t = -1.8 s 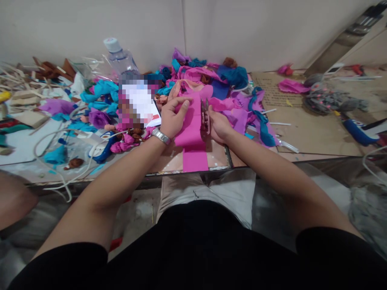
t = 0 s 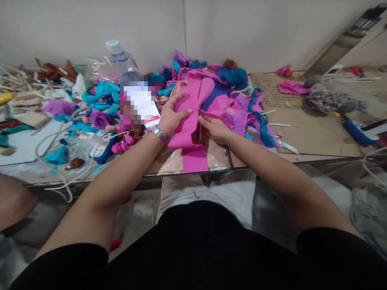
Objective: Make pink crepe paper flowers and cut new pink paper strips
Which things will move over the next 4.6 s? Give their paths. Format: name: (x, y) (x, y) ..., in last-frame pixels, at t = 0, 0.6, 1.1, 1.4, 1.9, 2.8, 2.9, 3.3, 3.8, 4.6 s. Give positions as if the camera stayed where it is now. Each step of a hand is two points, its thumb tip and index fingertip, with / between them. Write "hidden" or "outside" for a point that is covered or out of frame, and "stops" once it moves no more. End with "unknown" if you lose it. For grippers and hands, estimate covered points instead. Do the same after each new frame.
folded pink crepe paper strip: (187, 114) (186, 117) (186, 118) (187, 114) (185, 106) (187, 105) (187, 107) (187, 108) (188, 108) (186, 121)
left hand: (195, 112)/(189, 93) (191, 113)/(187, 95) (186, 116)/(183, 103) (189, 116)/(187, 105) (187, 111)/(186, 92) (194, 112)/(189, 91) (194, 112)/(189, 91) (195, 113)/(189, 91) (196, 112)/(188, 91) (191, 110)/(188, 100)

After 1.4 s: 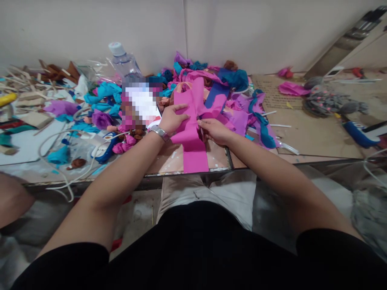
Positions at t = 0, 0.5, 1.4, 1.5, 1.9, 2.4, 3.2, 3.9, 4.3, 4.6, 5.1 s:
folded pink crepe paper strip: (188, 115) (186, 106) (188, 106) (188, 107) (188, 109) (189, 109) (187, 122) (188, 108) stops
left hand: (190, 117)/(188, 105) (188, 112)/(187, 94) (194, 113)/(190, 92) (194, 113)/(190, 92) (195, 114)/(190, 92) (196, 113)/(189, 92) (191, 111)/(189, 101) (197, 116)/(191, 92) stops
right hand: (194, 121)/(198, 128) (194, 120)/(198, 127) (197, 114)/(196, 120) (196, 113)/(196, 121) (197, 114)/(195, 118) (197, 114)/(198, 121) (193, 120)/(196, 129) (196, 113)/(194, 121) stops

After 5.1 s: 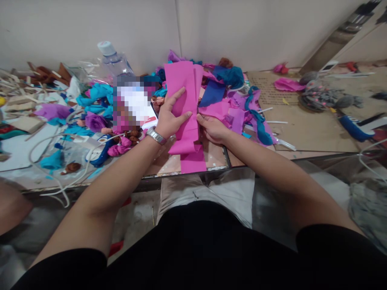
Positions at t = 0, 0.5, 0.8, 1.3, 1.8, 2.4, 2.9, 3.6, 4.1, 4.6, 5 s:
folded pink crepe paper strip: (184, 107) (184, 107) (185, 107) (186, 109) (186, 109) (184, 113) (183, 116) stops
right hand: (193, 112)/(189, 119) (192, 112)/(189, 118) (194, 109)/(190, 116) (195, 108)/(192, 117) (195, 108)/(193, 119) (193, 112)/(190, 123) (193, 113)/(191, 126) (197, 108)/(196, 128) stops

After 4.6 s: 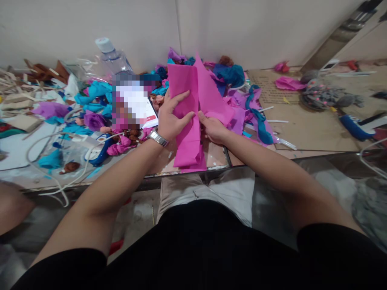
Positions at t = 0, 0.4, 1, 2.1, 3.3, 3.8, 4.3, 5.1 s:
scissors: (200, 117) (200, 117) (200, 117) (208, 113) (205, 116) (202, 118) (203, 117) (198, 126)
pink crepe paper offcut: (212, 97) (211, 98) (211, 96) (218, 114) stops
left hand: (197, 114)/(189, 92) (198, 114)/(190, 92) (194, 113)/(182, 83) (196, 116)/(188, 87) (184, 102)/(181, 97) (191, 108)/(181, 86) (188, 109)/(182, 86) (187, 106)/(177, 82)
right hand: (195, 106)/(197, 126) (195, 106)/(197, 124) (196, 106)/(195, 119) (194, 106)/(196, 110) (192, 117)/(192, 109) (190, 123)/(193, 118) (189, 120)/(189, 113) (190, 118)/(194, 128)

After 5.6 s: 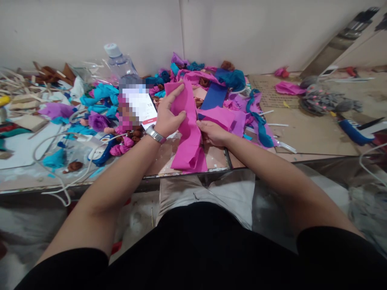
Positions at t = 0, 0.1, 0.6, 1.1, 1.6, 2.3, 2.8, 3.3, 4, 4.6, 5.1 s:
left hand: (190, 114)/(186, 88) (191, 114)/(186, 88) (189, 114)/(184, 86) (188, 114)/(185, 87) (189, 113)/(185, 85) (188, 114)/(184, 86) (190, 114)/(186, 86) (194, 115)/(188, 89) (194, 116)/(190, 90) (194, 117)/(190, 91) (197, 119)/(195, 92)
right hand: (190, 119)/(196, 128) (191, 119)/(196, 128) (191, 119)/(197, 129) (191, 120)/(197, 129) (191, 120)/(196, 130) (191, 120)/(195, 130) (191, 118)/(196, 128) (193, 116)/(198, 127) (192, 115)/(197, 126) (193, 114)/(198, 126) (197, 114)/(196, 124)

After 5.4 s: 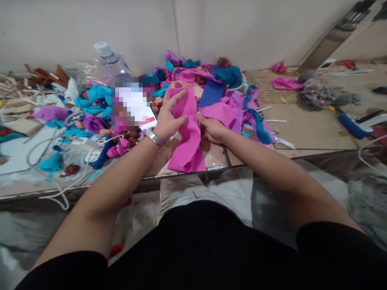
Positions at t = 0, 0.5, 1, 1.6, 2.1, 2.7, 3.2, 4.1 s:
right hand: (192, 110)/(192, 123) (193, 109)/(194, 124) (192, 110)/(193, 124) (194, 107)/(194, 124) (193, 109)/(193, 124) (191, 115)/(190, 127) (190, 115)/(191, 130) (191, 117)/(186, 127)

